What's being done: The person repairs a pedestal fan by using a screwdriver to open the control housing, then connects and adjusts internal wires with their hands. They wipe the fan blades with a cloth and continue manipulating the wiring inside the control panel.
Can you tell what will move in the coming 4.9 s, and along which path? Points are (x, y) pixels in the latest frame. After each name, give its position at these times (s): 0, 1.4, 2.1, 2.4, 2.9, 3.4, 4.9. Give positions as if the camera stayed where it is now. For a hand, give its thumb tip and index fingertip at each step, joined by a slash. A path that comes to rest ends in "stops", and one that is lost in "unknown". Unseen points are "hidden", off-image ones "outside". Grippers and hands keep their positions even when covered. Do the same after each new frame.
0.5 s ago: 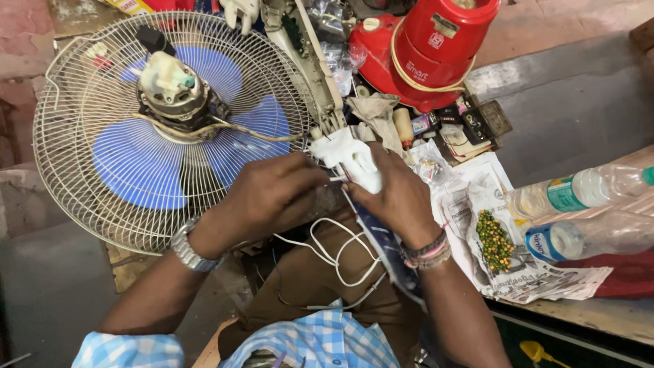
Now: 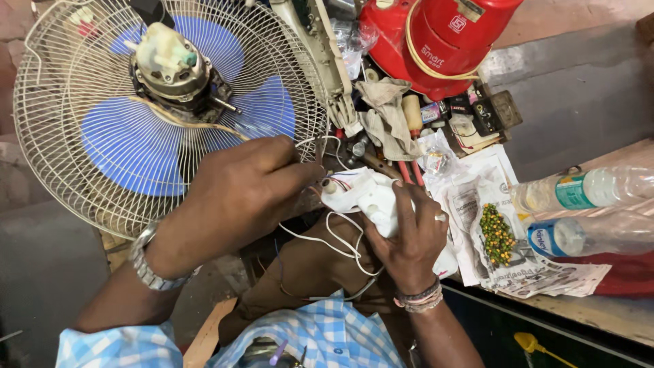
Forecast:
white fan control housing: (380, 205) (384, 205) (382, 204) (383, 204) (389, 202) (387, 180) (379, 196)
beige sleeved motor cable: (217, 127) (217, 127) (221, 134) (224, 134) (238, 134) (215, 125) (215, 125)
left hand: (307, 196)/(315, 168) (332, 195)/(350, 157) (336, 181)/(338, 174) (338, 174)/(353, 166) (355, 171)/(360, 164) (344, 155)/(333, 119) (313, 179)/(300, 159)
right hand: (369, 215)/(400, 182) (371, 215)/(400, 179) (369, 216)/(397, 180) (370, 216)/(399, 180) (374, 211)/(403, 173) (363, 190)/(401, 145) (349, 214)/(396, 165)

